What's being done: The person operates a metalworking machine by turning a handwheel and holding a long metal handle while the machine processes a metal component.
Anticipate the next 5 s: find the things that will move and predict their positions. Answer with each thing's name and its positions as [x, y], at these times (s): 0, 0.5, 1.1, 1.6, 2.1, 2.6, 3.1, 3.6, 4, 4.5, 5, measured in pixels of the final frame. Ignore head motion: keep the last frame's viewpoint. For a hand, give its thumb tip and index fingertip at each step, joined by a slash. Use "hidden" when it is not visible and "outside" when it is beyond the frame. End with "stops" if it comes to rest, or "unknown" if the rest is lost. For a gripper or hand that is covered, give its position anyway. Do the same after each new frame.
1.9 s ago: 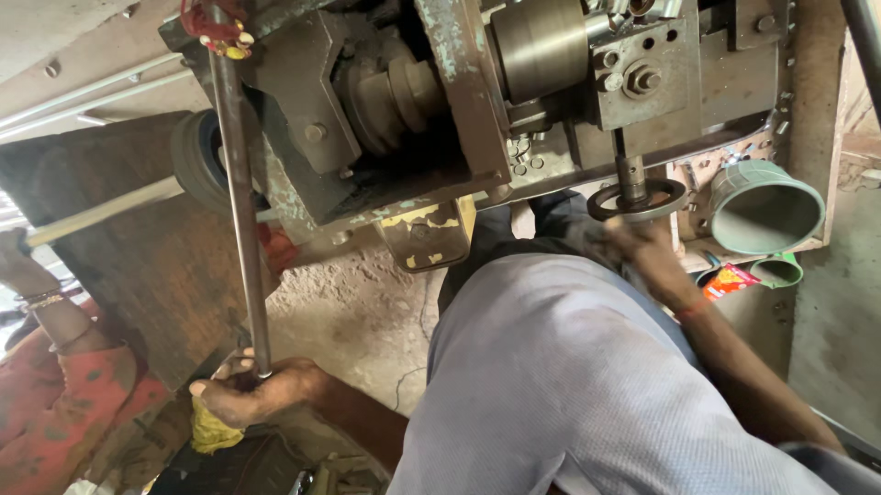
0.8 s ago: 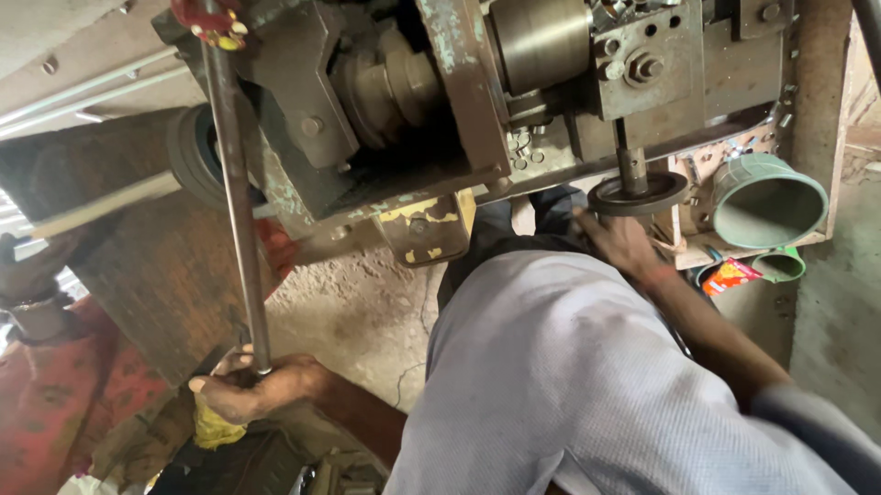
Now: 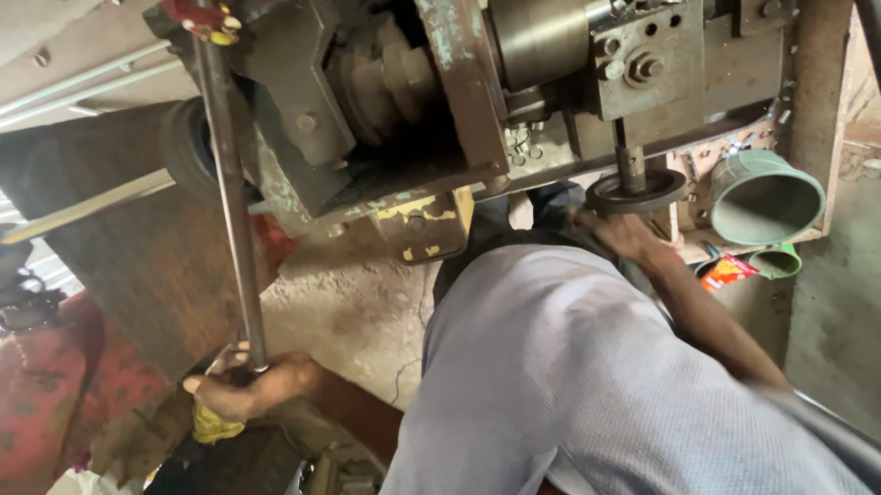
long metal lever handle: [234, 199] [232, 211] [235, 206] [232, 206] [246, 213] [234, 208] [235, 207] [234, 208] [235, 203] [248, 211] [235, 207]
left hand: [228, 362]/[195, 381] [228, 370]/[207, 385] [215, 391]/[222, 367] [190, 393]/[226, 381] [251, 367]/[222, 399] [230, 363]/[205, 386] [230, 356]/[189, 384] [212, 374]/[185, 382] [222, 365]/[188, 382] [244, 376]/[211, 389] [222, 364]/[192, 390]
right hand: [608, 225]/[605, 221] [636, 200]/[621, 218] [711, 161]/[674, 191] [593, 204]/[598, 205] [622, 206]/[618, 195] [645, 202]/[644, 189] [710, 167]/[666, 198] [721, 161]/[683, 197] [605, 221]/[602, 207] [630, 202]/[627, 198] [637, 201]/[634, 186]

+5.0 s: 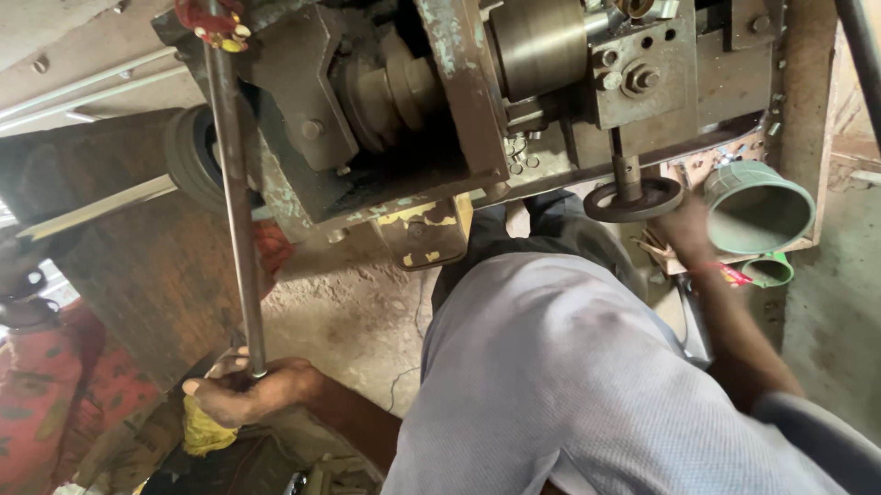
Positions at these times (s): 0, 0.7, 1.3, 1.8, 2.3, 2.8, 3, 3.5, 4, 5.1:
left hand: [223, 363]/[193, 388] [216, 384]/[220, 363] [229, 362]/[198, 378] [238, 374]/[200, 390] [226, 368]/[205, 381] [189, 387]/[234, 384] [191, 387]/[231, 377] [188, 387]/[234, 381] [189, 389]/[227, 375] [188, 388]/[237, 380]
right hand: [637, 208]/[634, 194] [708, 180]/[671, 221] [594, 221]/[599, 217] [609, 229]/[610, 221] [636, 214]/[626, 202] [703, 184]/[656, 196] [701, 174]/[666, 211] [671, 193]/[647, 213] [630, 252]/[609, 246] [698, 191]/[656, 203]

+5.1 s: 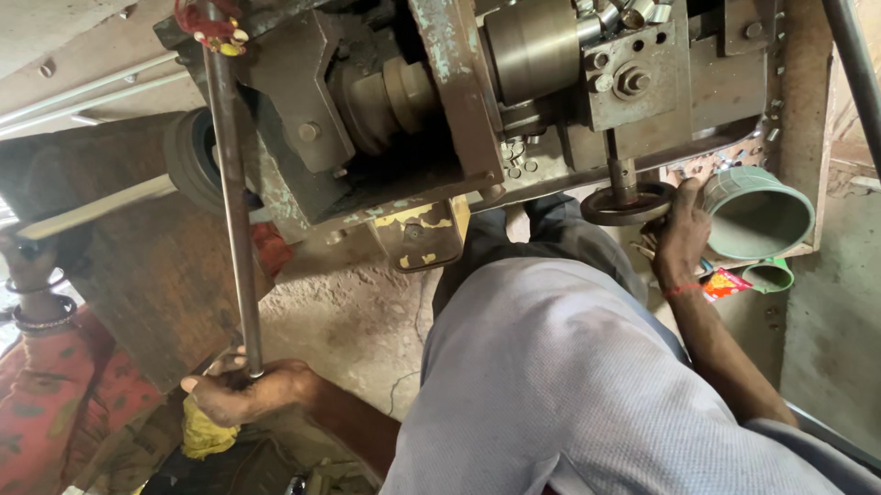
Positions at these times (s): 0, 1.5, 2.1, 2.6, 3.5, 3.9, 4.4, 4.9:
left hand: [187, 388]/[236, 381] [247, 364]/[210, 393] [186, 392]/[226, 380] [186, 389]/[233, 380] [185, 392]/[226, 384] [218, 401]/[221, 378] [191, 391]/[228, 380] [191, 391]/[231, 378]
right hand: [696, 193]/[654, 205] [621, 219]/[621, 215] [614, 218]/[613, 209] [706, 178]/[669, 217] [637, 210]/[637, 209] [622, 213]/[616, 207] [636, 210]/[630, 199] [710, 176]/[671, 215]

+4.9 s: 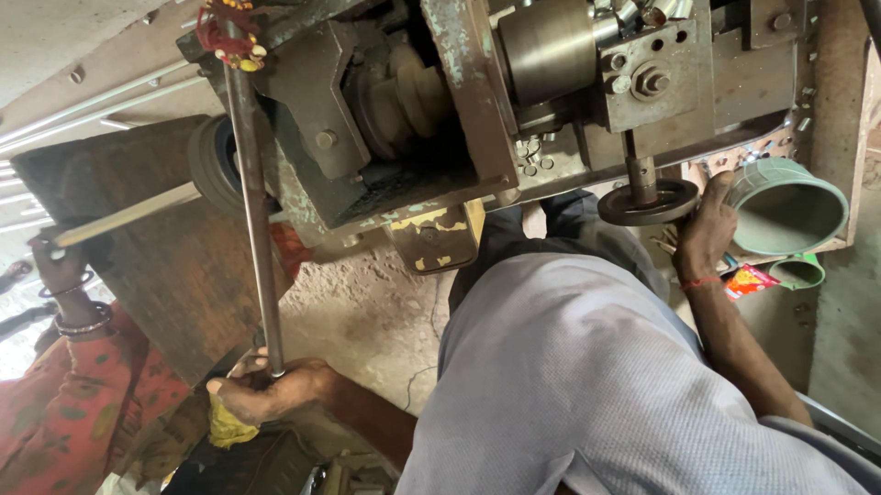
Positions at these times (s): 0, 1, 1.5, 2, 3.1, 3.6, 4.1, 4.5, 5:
left hand: [212, 389]/[249, 376] [210, 389]/[245, 380] [249, 379]/[205, 383] [212, 392]/[246, 377] [247, 366]/[225, 379] [265, 374]/[236, 384] [236, 379]/[218, 370] [232, 382]/[208, 376] [243, 362]/[214, 384]
right hand: [733, 175]/[691, 214] [657, 220]/[644, 223] [621, 237]/[621, 224] [629, 216]/[618, 230] [606, 217]/[603, 212] [639, 222]/[642, 218] [658, 218]/[648, 206] [708, 195]/[665, 208] [733, 175]/[694, 209]

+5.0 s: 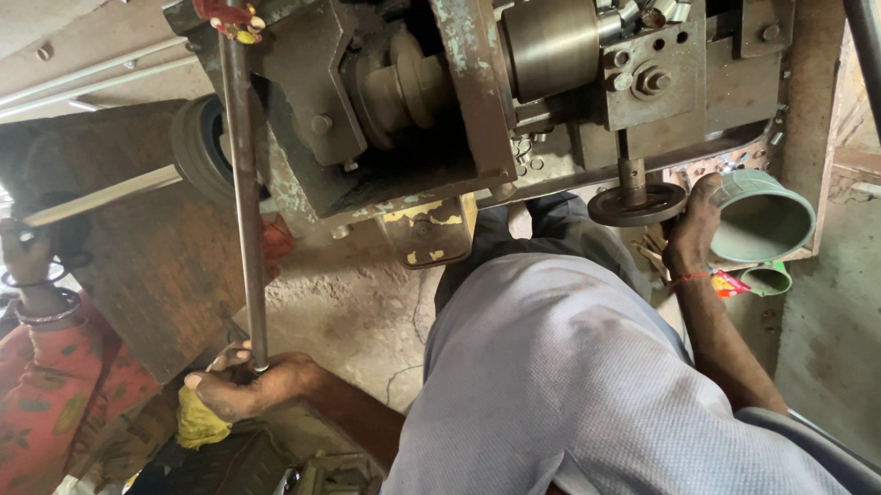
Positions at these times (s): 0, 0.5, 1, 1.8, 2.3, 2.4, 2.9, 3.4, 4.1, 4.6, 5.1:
left hand: [226, 356]/[195, 378] [222, 369]/[183, 374] [245, 359]/[213, 387] [225, 370]/[208, 378] [222, 368]/[198, 381] [221, 368]/[195, 382] [227, 361]/[200, 383] [238, 360]/[210, 387] [225, 366]/[191, 384] stops
right hand: [718, 177]/[680, 209] [599, 226]/[599, 222] [620, 216]/[617, 210] [674, 200]/[642, 208] [720, 174]/[676, 200] [724, 175]/[674, 201] [637, 206]/[636, 199] [629, 216]/[635, 218] [675, 200]/[647, 216] [717, 174]/[674, 206] [617, 203]/[626, 206]

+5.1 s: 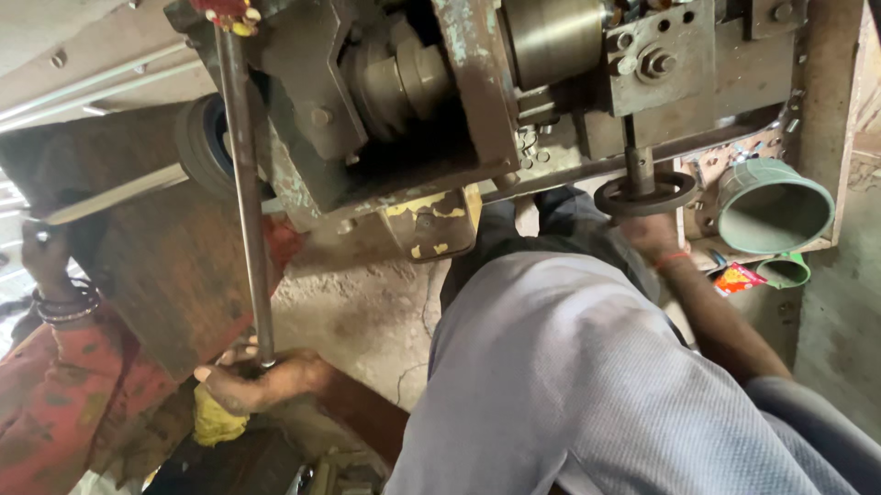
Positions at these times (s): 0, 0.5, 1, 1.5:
left hand: [227, 362]/[196, 376] [254, 361]/[225, 374] [202, 376]/[244, 363] [201, 378]/[249, 373]
right hand: [625, 199]/[635, 202] [639, 208]/[640, 203] [635, 210]/[638, 195] [735, 165]/[693, 199]

